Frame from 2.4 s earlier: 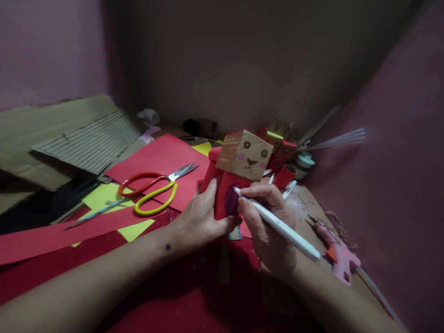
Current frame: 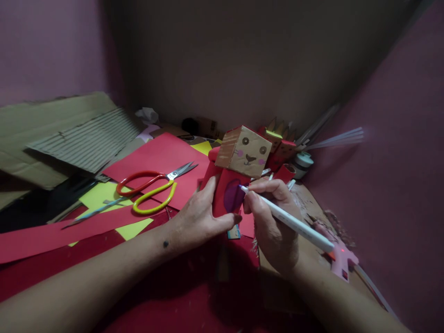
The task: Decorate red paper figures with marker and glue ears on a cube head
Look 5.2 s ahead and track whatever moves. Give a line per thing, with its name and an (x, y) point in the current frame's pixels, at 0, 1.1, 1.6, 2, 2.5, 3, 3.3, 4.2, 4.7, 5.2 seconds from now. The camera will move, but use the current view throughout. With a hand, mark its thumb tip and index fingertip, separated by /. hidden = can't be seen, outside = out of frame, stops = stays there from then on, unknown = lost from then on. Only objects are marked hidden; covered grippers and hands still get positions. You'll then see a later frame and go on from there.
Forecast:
white marker with purple tip: (287, 218) (284, 218) (280, 220) (278, 220) (278, 221) (280, 221) (283, 220) (286, 219) (286, 219) (282, 220)
right hand: (248, 194)/(249, 195) (245, 195)/(248, 194) (242, 198)/(244, 197) (240, 199)/(242, 199) (238, 201)/(240, 201) (240, 202)/(241, 202) (242, 199)/(245, 200) (248, 193)/(249, 194) (246, 193)/(248, 194) (242, 197)/(245, 197)

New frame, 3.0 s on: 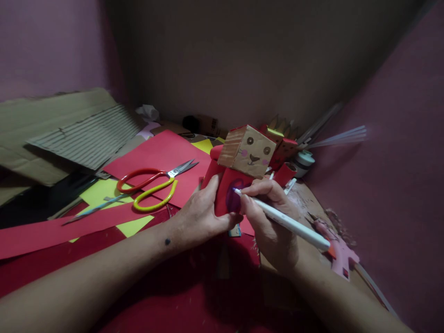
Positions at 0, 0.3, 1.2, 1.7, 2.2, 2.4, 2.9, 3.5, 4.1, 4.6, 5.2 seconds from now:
right hand: (241, 199)/(243, 200) (243, 197)/(247, 197) (249, 191)/(251, 192) (247, 190)/(249, 192) (243, 194)/(246, 194) (243, 196)/(245, 195) (242, 198)/(244, 197) (247, 193)/(250, 193) (248, 192)/(249, 193) (244, 196)/(247, 196) (242, 199)/(243, 199)

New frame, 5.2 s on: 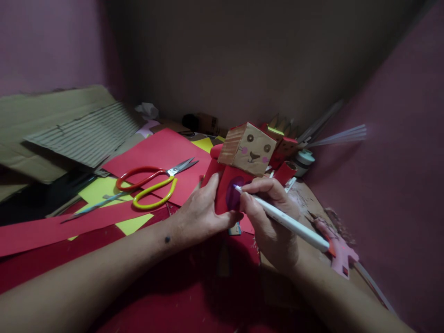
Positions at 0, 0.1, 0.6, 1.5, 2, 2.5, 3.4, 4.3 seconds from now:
white marker with purple tip: (282, 217) (282, 217) (284, 218) (280, 219) (284, 218) (301, 216) (287, 215) (293, 211)
left hand: (241, 213)/(235, 185) (242, 212)/(235, 185) (243, 210)/(239, 182) (245, 211)/(239, 182) (246, 211)/(239, 183) (247, 208)/(240, 181) (246, 207)/(248, 181) (247, 209)/(242, 181)
right hand: (242, 197)/(244, 197) (242, 197)/(244, 198) (241, 198)/(243, 197) (237, 201)/(238, 201) (240, 202)/(243, 205) (256, 194)/(256, 195) (240, 203)/(245, 205) (247, 191)/(252, 194)

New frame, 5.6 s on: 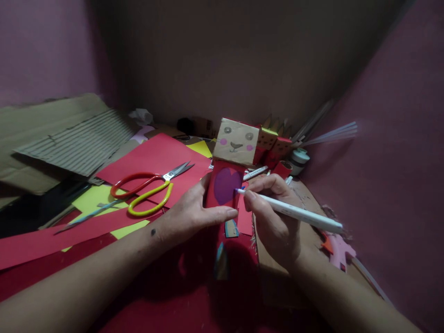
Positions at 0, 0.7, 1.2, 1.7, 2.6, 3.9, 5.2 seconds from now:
white marker with purple tip: (289, 210) (291, 211) (290, 211) (287, 210) (290, 211) (286, 215) (280, 216)
right hand: (245, 193)/(248, 199) (245, 194)/(250, 197) (243, 192)/(248, 194) (241, 192)/(246, 193) (244, 193)/(248, 196) (240, 198)/(244, 201) (235, 200)/(239, 201)

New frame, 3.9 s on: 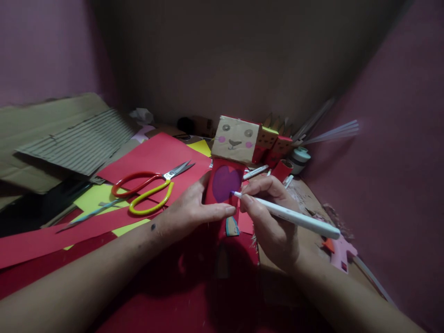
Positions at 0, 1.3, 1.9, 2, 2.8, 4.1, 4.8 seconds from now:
white marker with purple tip: (287, 214) (281, 215) (276, 215) (274, 215) (293, 202) (278, 211) (280, 211)
left hand: (240, 208)/(235, 183) (241, 208)/(235, 184) (241, 207)/(237, 178) (243, 205)/(237, 180) (240, 201)/(236, 193) (239, 209)/(234, 185) (238, 211)/(235, 185)
right hand: (240, 197)/(245, 200) (236, 199)/(239, 200) (232, 203)/(235, 205) (230, 202)/(233, 204) (249, 186)/(251, 193) (235, 195)/(238, 197) (237, 194)/(240, 195)

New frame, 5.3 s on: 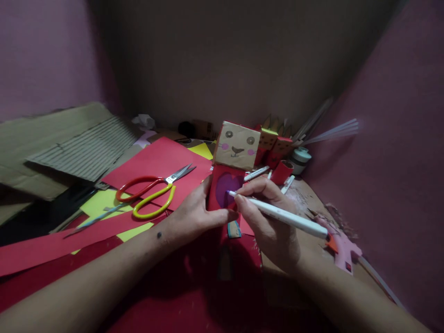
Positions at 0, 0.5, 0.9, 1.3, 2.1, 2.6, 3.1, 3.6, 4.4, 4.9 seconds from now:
white marker with purple tip: (277, 214) (295, 201) (288, 203) (285, 208) (293, 205) (287, 207) (292, 204) (287, 205) (301, 208) (283, 206)
left hand: (239, 212)/(235, 186) (238, 203)/(229, 204) (239, 206)/(236, 200) (239, 207)/(236, 201) (238, 207)/(234, 200) (239, 206)/(237, 193) (241, 211)/(235, 189) (241, 211)/(235, 185) (238, 206)/(236, 189) (242, 211)/(235, 179)
right hand: (235, 200)/(237, 200) (250, 186)/(253, 190) (244, 188)/(247, 192) (241, 192)/(243, 196) (248, 186)/(250, 190) (243, 191)/(246, 195) (249, 184)/(251, 189) (245, 186)/(247, 188) (262, 177)/(262, 176) (255, 185)/(251, 174)

